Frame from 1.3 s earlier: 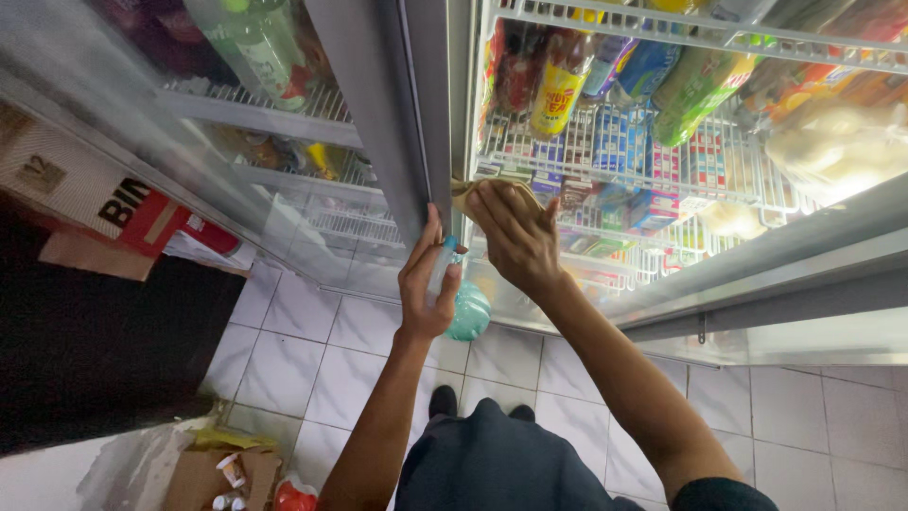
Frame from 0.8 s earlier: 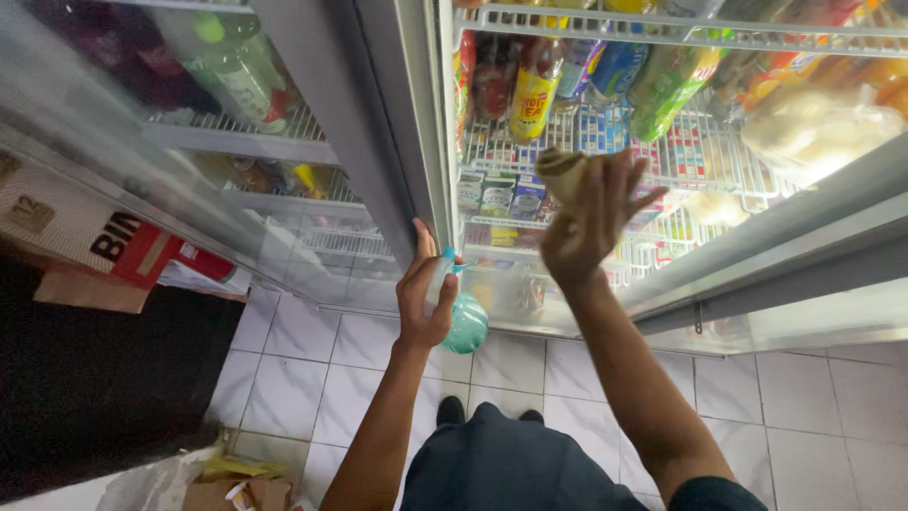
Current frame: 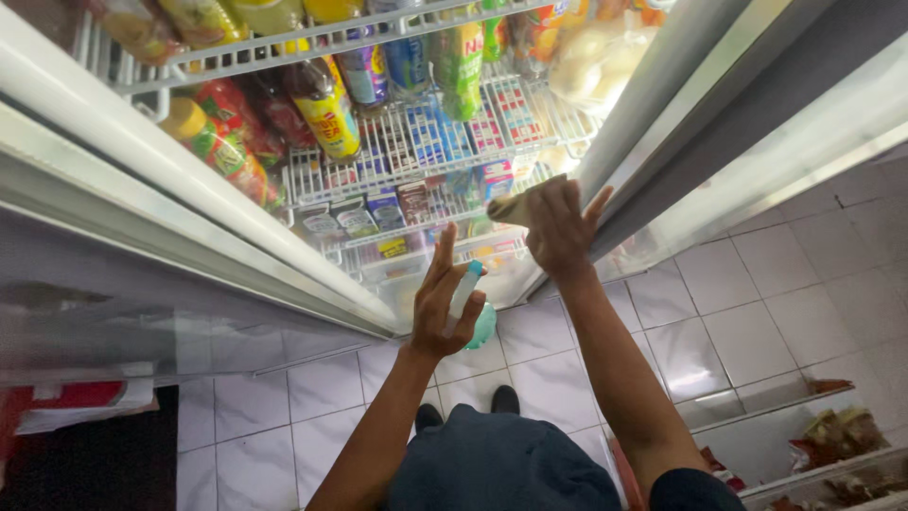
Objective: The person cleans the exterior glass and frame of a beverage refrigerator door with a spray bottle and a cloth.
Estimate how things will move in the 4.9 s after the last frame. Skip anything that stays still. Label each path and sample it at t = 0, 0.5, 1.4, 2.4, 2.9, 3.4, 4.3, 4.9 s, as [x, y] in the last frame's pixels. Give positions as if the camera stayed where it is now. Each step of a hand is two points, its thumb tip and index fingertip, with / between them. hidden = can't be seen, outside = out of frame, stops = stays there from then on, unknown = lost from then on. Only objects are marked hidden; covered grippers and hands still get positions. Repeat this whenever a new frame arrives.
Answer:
teal spray bottle: [475, 315] [438, 328] [381, 368] [324, 396] [449, 355] [397, 382] [439, 373] [415, 374]
yellowish-tan cleaning cloth: [528, 203] [541, 223] [438, 263] [316, 301] [612, 218] [458, 254] [518, 267] [496, 256]
left hand: [479, 289]/[477, 270] [437, 308]/[437, 291] [372, 354]/[380, 328] [304, 394]/[312, 357] [441, 337]/[436, 299] [381, 364]/[379, 336] [433, 351]/[431, 323] [404, 353]/[404, 338]
right hand: [542, 211]/[532, 196] [506, 230]/[567, 212] [454, 271]/[436, 261] [333, 304]/[316, 292] [610, 231]/[622, 210] [441, 278]/[464, 250] [539, 259]/[529, 255] [475, 280]/[505, 247]

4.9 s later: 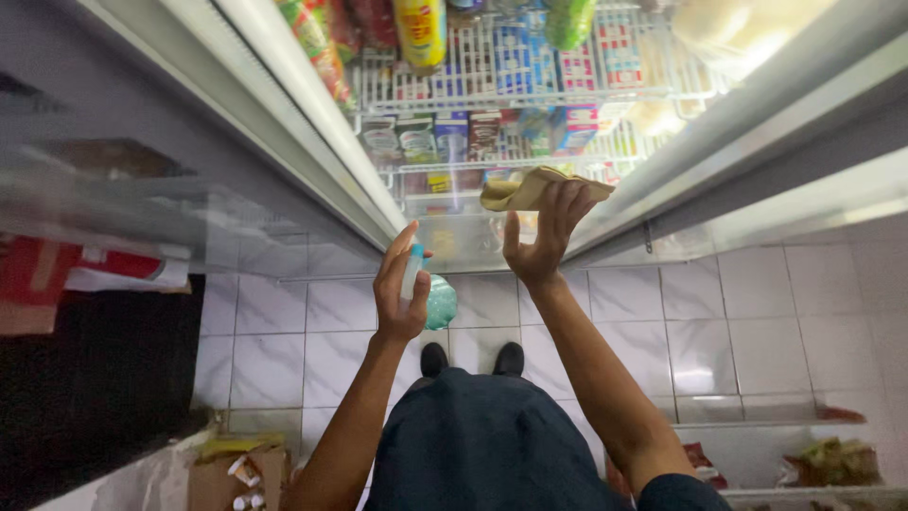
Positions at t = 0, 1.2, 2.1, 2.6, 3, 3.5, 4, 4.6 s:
teal spray bottle: [433, 294] [335, 294] [475, 289] [506, 300] [447, 302] [381, 331] [450, 381] [471, 387]
yellowish-tan cleaning cloth: [542, 190] [366, 174] [638, 188] [670, 201] [551, 210] [432, 238] [491, 310] [530, 324]
left hand: [426, 270]/[427, 256] [315, 283]/[323, 246] [478, 266]/[481, 250] [508, 273]/[497, 231] [438, 277]/[427, 240] [366, 304]/[374, 291] [462, 332]/[479, 333] [479, 333]/[502, 334]
right hand: [513, 212]/[554, 182] [369, 187]/[335, 179] [632, 201]/[637, 179] [656, 204]/[655, 199] [537, 215]/[568, 199] [434, 247]/[429, 233] [489, 322]/[502, 301] [561, 327]/[565, 304]

